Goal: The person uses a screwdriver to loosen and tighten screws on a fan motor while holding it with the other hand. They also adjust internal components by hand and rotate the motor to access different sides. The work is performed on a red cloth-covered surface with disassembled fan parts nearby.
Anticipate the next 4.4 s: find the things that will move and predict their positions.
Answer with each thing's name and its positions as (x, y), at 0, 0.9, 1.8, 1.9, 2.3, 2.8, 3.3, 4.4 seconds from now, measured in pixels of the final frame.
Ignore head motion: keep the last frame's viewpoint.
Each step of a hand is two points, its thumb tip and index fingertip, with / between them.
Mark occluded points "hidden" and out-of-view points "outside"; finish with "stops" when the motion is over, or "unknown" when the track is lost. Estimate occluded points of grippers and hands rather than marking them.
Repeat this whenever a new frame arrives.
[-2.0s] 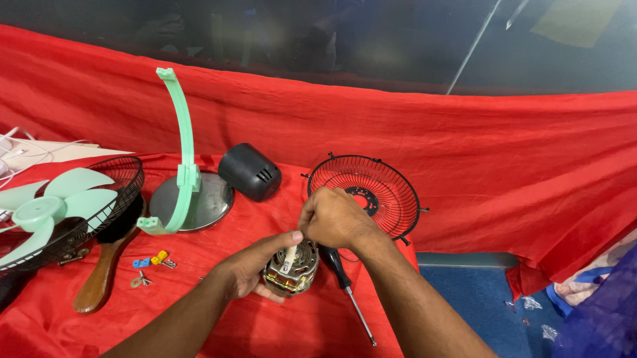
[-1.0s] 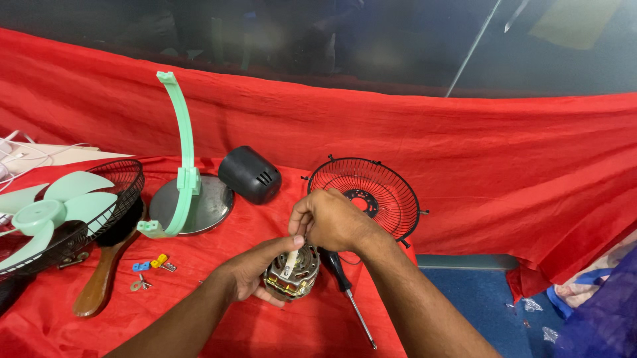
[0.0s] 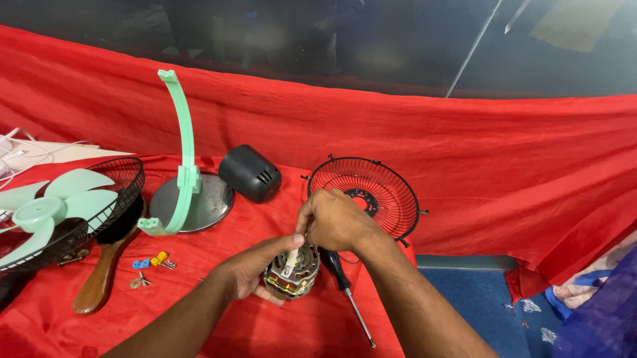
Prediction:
metal fan motor: (291, 271) (284, 259) (288, 258) (287, 256) (286, 259) (285, 264) (284, 266) (279, 269)
bent metal bracket: (291, 262) (271, 235) (285, 234) (286, 233) (284, 236) (278, 239) (275, 238) (266, 235)
left hand: (299, 234)/(306, 251) (262, 205)/(298, 241) (278, 213)/(301, 243) (277, 212)/(300, 240) (277, 212)/(302, 244) (274, 213)/(303, 245) (274, 215)/(303, 245) (265, 208)/(299, 248)
right hand: (312, 235)/(302, 234) (287, 216)/(284, 207) (299, 217)/(305, 219) (299, 214)/(305, 217) (300, 215)/(293, 214) (294, 222)/(287, 216) (289, 221)/(288, 215) (286, 221)/(277, 216)

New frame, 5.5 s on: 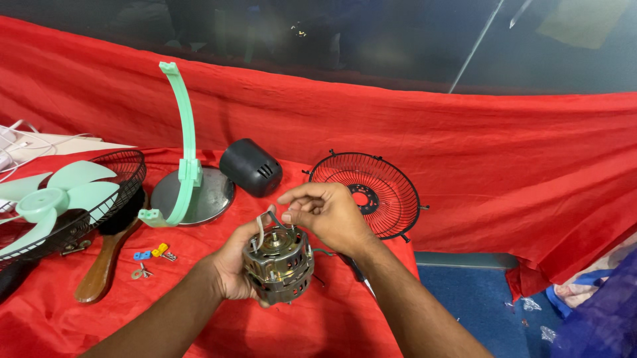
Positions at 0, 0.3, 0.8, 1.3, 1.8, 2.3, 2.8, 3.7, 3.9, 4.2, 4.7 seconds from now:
metal fan motor: (279, 266) (279, 266) (261, 245) (265, 246) (269, 249) (269, 253) (267, 255) (272, 259) (272, 260) (273, 262) (278, 265)
bent metal bracket: (261, 226) (261, 226) (244, 221) (248, 225) (252, 226) (255, 231) (259, 238) (257, 251) (259, 252) (261, 254) (292, 297)
small silver screw: (293, 225) (296, 212) (309, 272) hidden hidden hidden hidden hidden hidden hidden hidden
left hand: (261, 210)/(295, 247) (266, 210)/(297, 249) (246, 209)/(272, 227) (250, 218)/(275, 228) (251, 222)/(281, 233) (257, 228)/(280, 240) (257, 225)/(282, 239) (263, 224)/(288, 245) (262, 225)/(287, 244) (256, 222)/(287, 242) (269, 240)/(287, 246)
right hand: (286, 217)/(282, 203) (295, 204)/(290, 194) (313, 255)/(315, 253) (314, 271)/(308, 265) (300, 253)/(298, 237) (286, 260)/(294, 240) (270, 250)/(270, 239) (276, 255)/(285, 249) (285, 254)/(278, 249) (278, 265)/(278, 253) (286, 267)/(283, 255)

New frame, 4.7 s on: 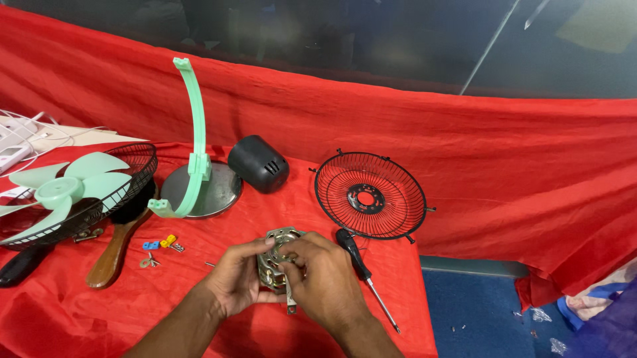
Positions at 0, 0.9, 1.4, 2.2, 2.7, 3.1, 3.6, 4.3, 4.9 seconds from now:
bent metal bracket: (290, 293) (271, 293) (265, 289) (261, 284) (258, 280) (257, 278) (257, 278) (259, 282) (258, 276)
left hand: (270, 236)/(290, 243) (282, 256)/(284, 242) (281, 254)/(286, 246) (280, 252)/(287, 246) (278, 254)/(286, 246) (279, 252)/(288, 248) (278, 253)/(287, 245) (279, 261)/(290, 245) (279, 247)/(290, 248)
right hand: (286, 264)/(283, 252) (280, 269)/(289, 265) (279, 266)/(292, 264) (276, 262)/(293, 269) (282, 265)/(290, 266) (277, 258)/(289, 268) (279, 264)/(291, 268) (287, 269)/(280, 263) (277, 258)/(289, 261)

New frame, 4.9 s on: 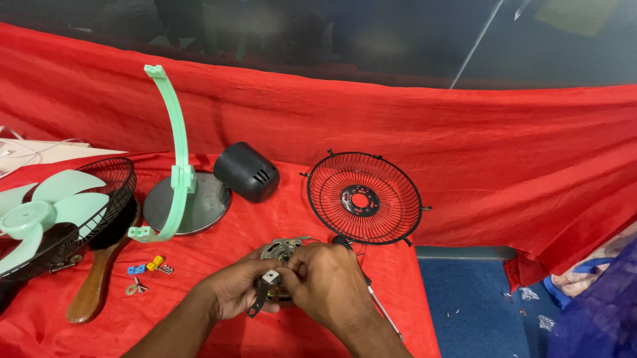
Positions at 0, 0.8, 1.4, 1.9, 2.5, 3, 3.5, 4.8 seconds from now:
right hand: (283, 273)/(295, 275) (279, 274)/(290, 271) (293, 283)/(275, 274) (279, 275)/(284, 268) (288, 280)/(276, 266) (289, 280)/(273, 267) (281, 270)/(289, 266) (278, 272)/(291, 268)

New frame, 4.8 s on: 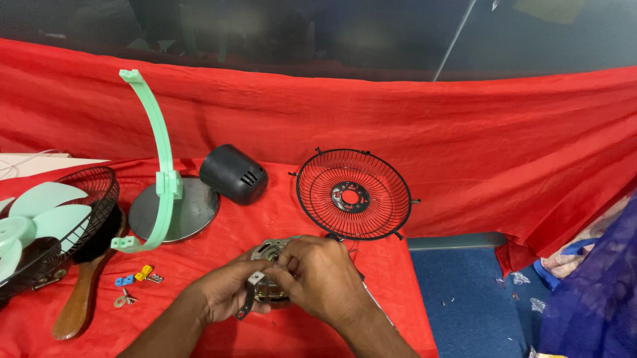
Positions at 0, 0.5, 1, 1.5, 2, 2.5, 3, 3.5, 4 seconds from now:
bent metal bracket: (250, 291) (252, 291) (253, 294) (253, 294) (259, 305) (262, 302) (255, 290) stops
right hand: (272, 275)/(285, 270) (276, 278)/(275, 270) (274, 277)/(274, 271) (283, 281)/(271, 271) (271, 281)/(283, 272) (281, 279)/(282, 276) (286, 279)/(267, 269) (269, 273)/(290, 275) (284, 281)/(281, 280)

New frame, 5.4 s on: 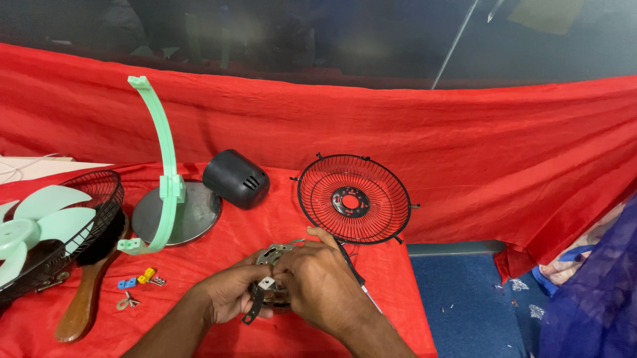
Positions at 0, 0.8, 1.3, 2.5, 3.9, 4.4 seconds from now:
right hand: (289, 279)/(282, 280) (272, 273)/(295, 278) (279, 274)/(284, 273) (280, 277)/(283, 272) (280, 278)/(279, 274) (273, 278)/(276, 268)

